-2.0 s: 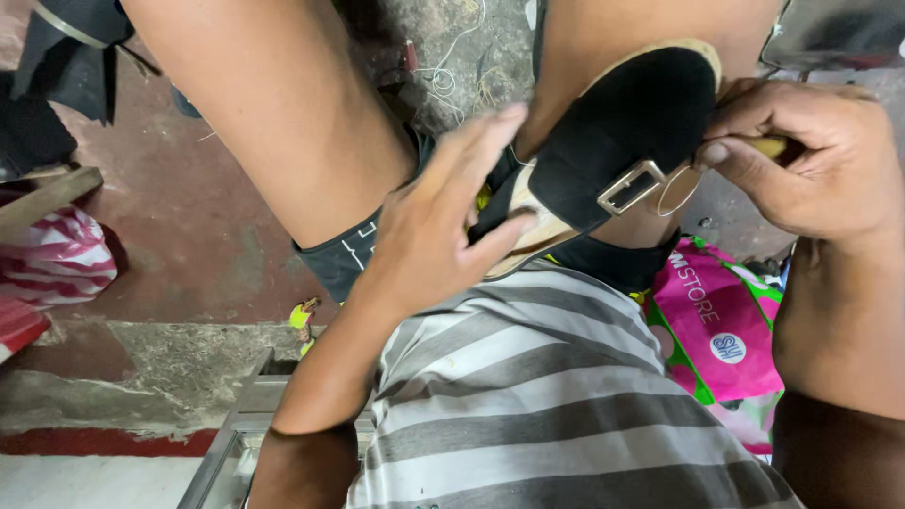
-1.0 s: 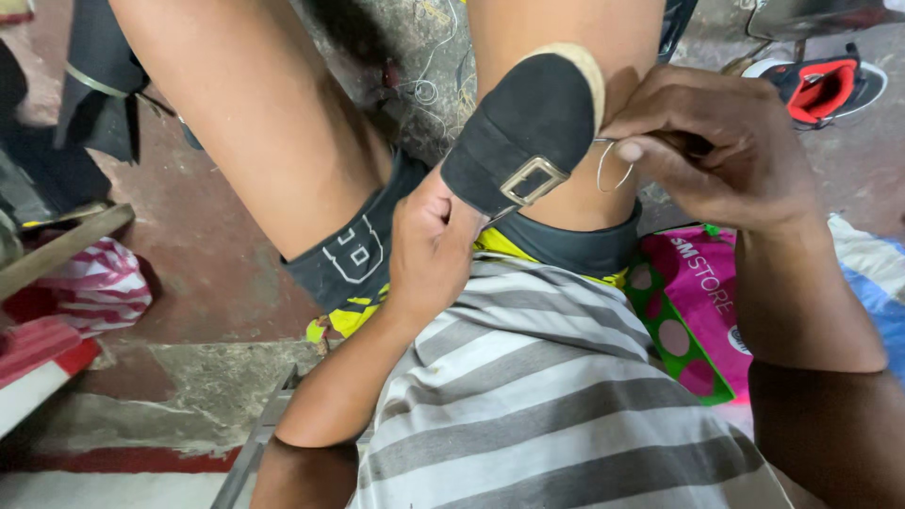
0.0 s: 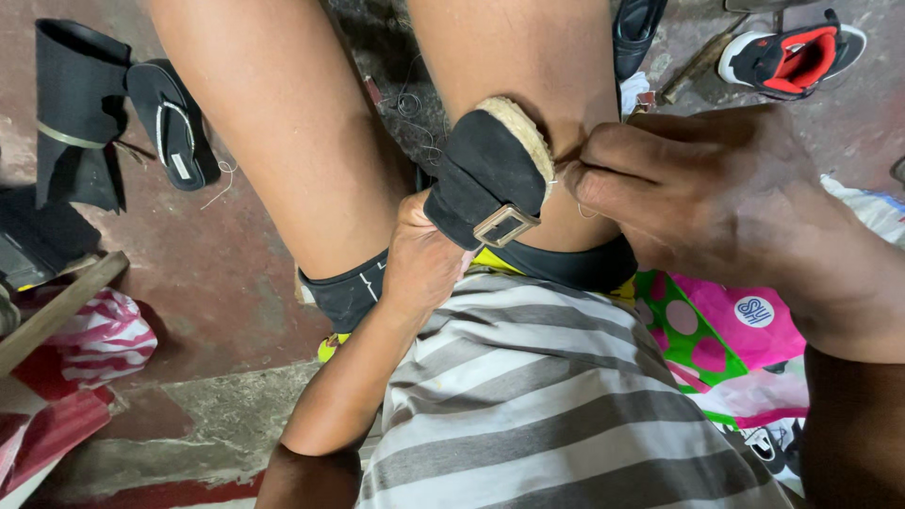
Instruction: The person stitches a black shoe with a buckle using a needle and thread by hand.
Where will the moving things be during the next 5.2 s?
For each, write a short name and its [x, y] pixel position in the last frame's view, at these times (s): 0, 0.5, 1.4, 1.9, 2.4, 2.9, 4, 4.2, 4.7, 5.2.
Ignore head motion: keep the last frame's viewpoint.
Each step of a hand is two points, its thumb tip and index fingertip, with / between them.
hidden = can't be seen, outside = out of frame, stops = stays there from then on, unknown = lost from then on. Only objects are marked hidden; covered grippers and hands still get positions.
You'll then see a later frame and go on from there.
black shoe with buckle: [489, 178] [480, 168] [479, 161] [468, 172] [478, 141] [453, 152] [469, 174] [480, 158] [474, 165] [472, 173]
wooden-handled stitching awl: [601, 173] [580, 158] [607, 142] [644, 169] [623, 186] [667, 207] [653, 170] [589, 136] [590, 111] [586, 132]
white thread: [581, 202] [575, 203] [589, 197] [567, 172] [586, 195] [545, 220] [575, 177] [569, 121] [587, 122] [558, 127]
left hand: [487, 207]/[490, 210] [485, 200]/[486, 209] [476, 200]/[473, 206] [407, 221]/[388, 202] [545, 201]/[546, 179] [571, 233]/[569, 136] [381, 239]/[338, 169] [434, 220]/[406, 155] [365, 258]/[368, 255] [365, 252]/[324, 216]
right hand: [619, 184]/[584, 178] [590, 169]/[564, 161] [556, 185]/[652, 157] [588, 182]/[668, 167] [550, 221]/[573, 160] [577, 233]/[583, 206] [623, 191]/[637, 103] [516, 181]/[533, 92] [515, 134]/[520, 75] [519, 166]/[534, 80]

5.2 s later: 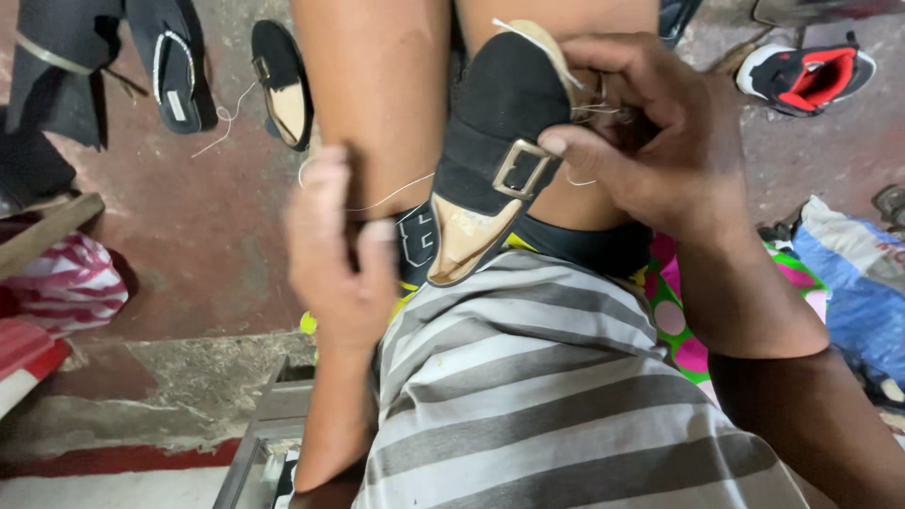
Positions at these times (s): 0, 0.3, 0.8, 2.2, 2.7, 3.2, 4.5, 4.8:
black shoe with buckle: [498, 148] [491, 150] [470, 156] [471, 157] [468, 156] [470, 163] [473, 152] [474, 116]
wooden-handled stitching awl: [625, 116] [677, 140] [631, 94] [809, 100] [629, 123] [627, 121] [596, 20] [605, 61]
white thread: [587, 113] [578, 128] [548, 118] [639, 114] [546, 124] [546, 130] [527, 67] [567, 76]
left hand: [376, 220]/[338, 175] [437, 199]/[424, 184] [421, 195]/[406, 222] [293, 223]/[323, 262] [411, 210]/[407, 194] [429, 201]/[412, 208] [518, 251]/[476, 196] [523, 191]/[509, 118]
right hand: [548, 146]/[578, 54] [618, 194]/[635, 59] [564, 127]/[587, 23] [818, 58]/[808, 101] [565, 132]/[584, 113] [569, 129]/[599, 116] outside/[542, 11] [658, 15]/[588, 43]

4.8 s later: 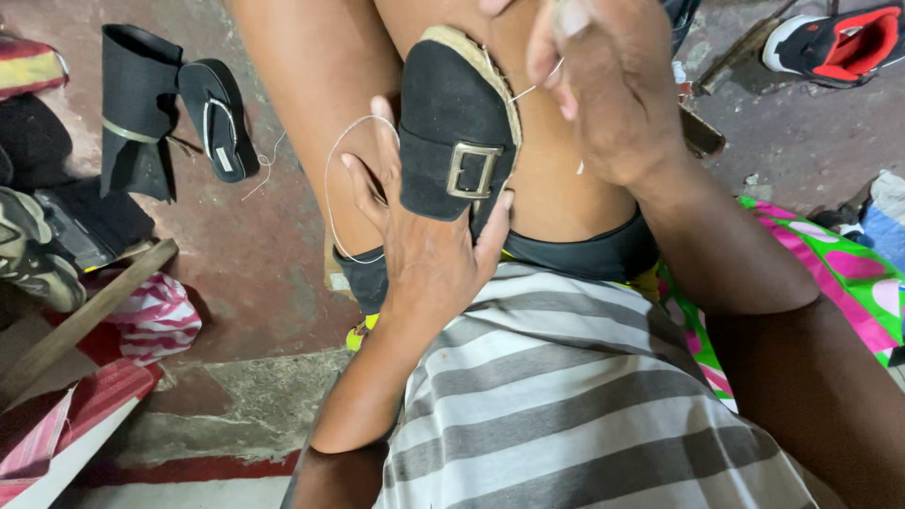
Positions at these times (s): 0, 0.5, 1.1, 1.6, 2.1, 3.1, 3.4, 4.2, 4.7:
black shoe with buckle: [457, 134] [469, 189] [477, 188] [482, 188] [486, 185] [537, 185] [544, 178] [499, 175] [489, 187]
wooden-handled stitching awl: [550, 75] [574, 129] [600, 186] [603, 173] [601, 156] [652, 160] [658, 156] [637, 172] [596, 178]
white thread: [530, 89] [520, 86] [520, 86] [520, 86] [520, 86] [510, 67] [526, 58] [505, 57] [492, 68]
left hand: [508, 201]/[482, 135] [495, 276]/[486, 208] [499, 264]/[498, 210] [503, 259]/[508, 214] [502, 257]/[508, 216] [219, 236]/[161, 197] [433, 239]/[410, 207] [466, 222]/[482, 230] [476, 225]/[494, 233]
right hand: [591, 26]/[545, 56] [647, 142]/[622, 115] [593, 183]/[549, 162] [572, 181]/[556, 164] [559, 169]/[557, 157] [609, 172]/[613, 154] [614, 166]/[626, 151] [589, 173]/[575, 163] [578, 176]/[569, 169]

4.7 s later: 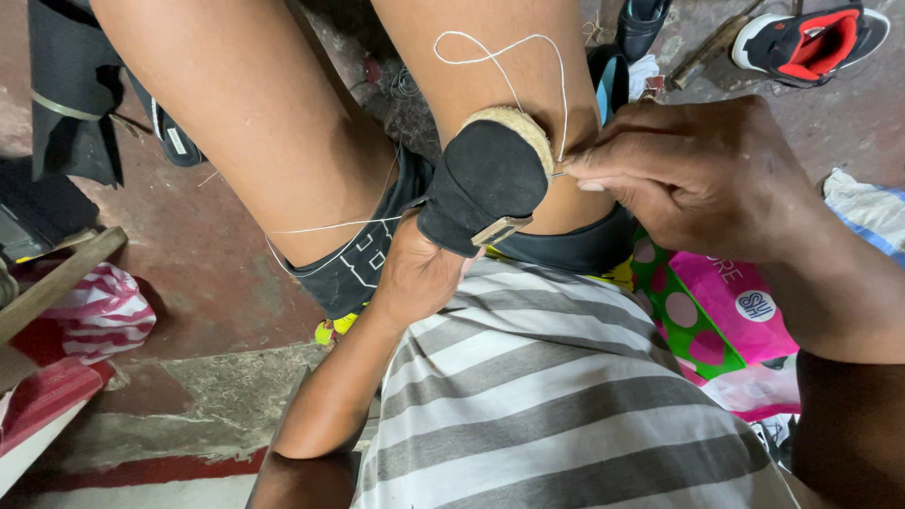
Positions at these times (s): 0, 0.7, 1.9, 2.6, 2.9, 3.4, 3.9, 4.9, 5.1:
black shoe with buckle: [485, 181] [484, 181] [476, 183] [469, 185] [472, 190] [473, 149] [485, 137] [466, 148] [459, 155]
wooden-handled stitching awl: [608, 175] [581, 171] [604, 160] [573, 162] [617, 147] [603, 180] [559, 160] [597, 151] [603, 150]
white thread: [495, 55] [491, 58] [486, 65] [484, 63] [518, 83] [541, 107] [543, 89] [566, 214] [556, 217]
left hand: [474, 222]/[492, 230] [484, 228]/[485, 242] [464, 229]/[478, 235] [463, 231]/[474, 243] [424, 256]/[437, 229] [554, 194]/[581, 161] [530, 215]/[526, 172] [606, 263]/[576, 137] [605, 263]/[570, 131]
right hand: [588, 173]/[580, 166] [589, 173]/[575, 172] [557, 188]/[644, 158] [554, 192]/[616, 152] [601, 160]/[646, 145] [591, 198]/[619, 177] [540, 208]/[548, 155] [631, 48]/[627, 44] [640, 77]/[621, 82]

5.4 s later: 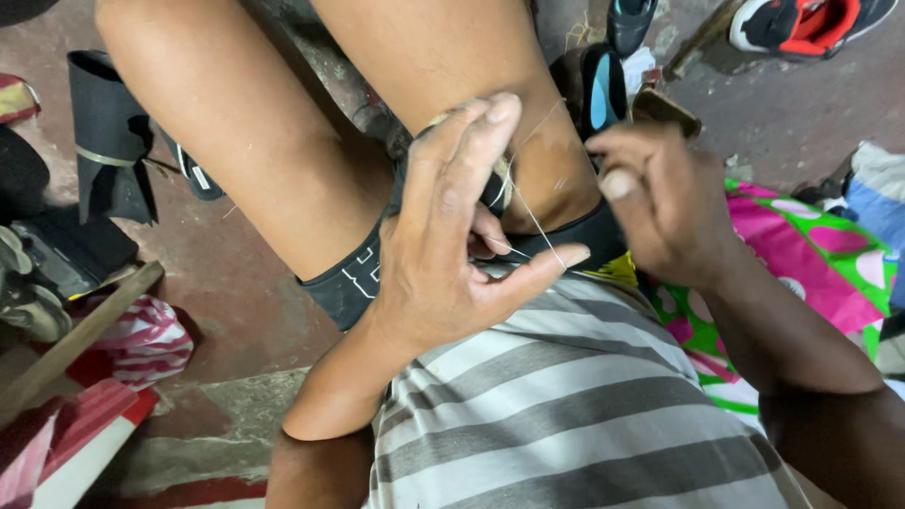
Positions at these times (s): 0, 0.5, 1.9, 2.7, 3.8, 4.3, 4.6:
black shoe with buckle: [428, 163] [448, 203] [467, 177] [461, 172] [443, 173] [454, 179] [455, 169]
wooden-handled stitching awl: [600, 165] [619, 169] [580, 136] [568, 153] [511, 187] [527, 149] [614, 93]
white thread: [529, 205] [538, 191] [551, 141] [534, 150] [493, 108] [486, 97] [537, 129]
left hand: [579, 249]/[490, 111] [370, 258]/[334, 188] [289, 292]/[292, 296] [397, 228]/[385, 267] [435, 232]/[427, 239] [425, 250]/[423, 250] [435, 213]/[446, 162]
right hand: [621, 170]/[612, 145] [617, 205]/[623, 100] [509, 173]/[532, 105] [524, 221]/[531, 86] [465, 199]/[493, 182] [470, 150]/[501, 155] [622, 59]/[606, 69]

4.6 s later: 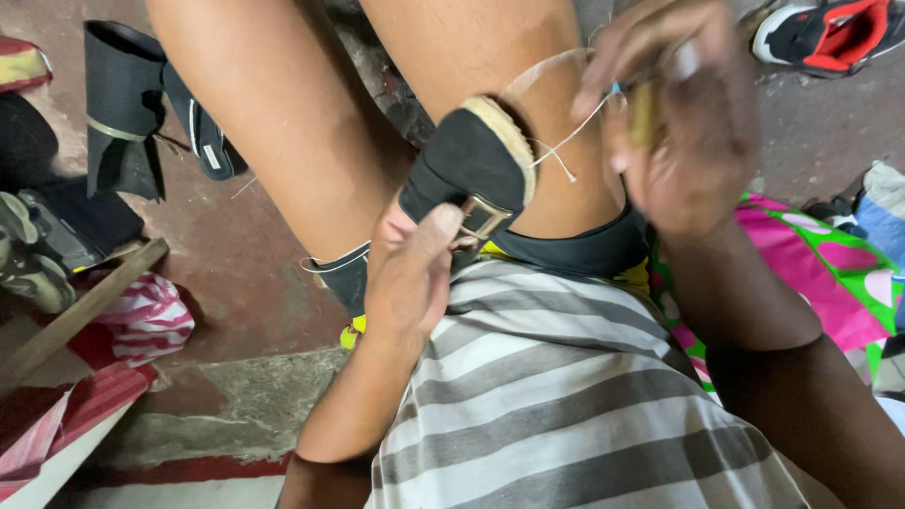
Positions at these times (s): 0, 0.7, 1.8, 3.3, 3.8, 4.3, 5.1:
black shoe with buckle: [470, 173] [450, 173] [478, 181] [497, 186] [512, 176] [529, 175] [498, 178]
wooden-handled stitching awl: [636, 106] [585, 180] [569, 180] [592, 159] [659, 151] [668, 152] [621, 170]
white thread: [563, 139] [538, 83] [538, 83] [538, 83] [306, 216] [542, 120] [547, 101]
left hand: [448, 216]/[461, 165] [452, 195]/[450, 152] [513, 210]/[510, 178] [435, 240]/[451, 217] [312, 232]/[279, 190] [439, 208]/[424, 200] [456, 209]/[470, 202]
right hand: [647, 73]/[629, 81] [558, 175]/[522, 150] [590, 171]/[561, 157] [585, 169]/[583, 163] [616, 154]/[613, 143] [619, 157]/[625, 150] [593, 172]/[587, 160]

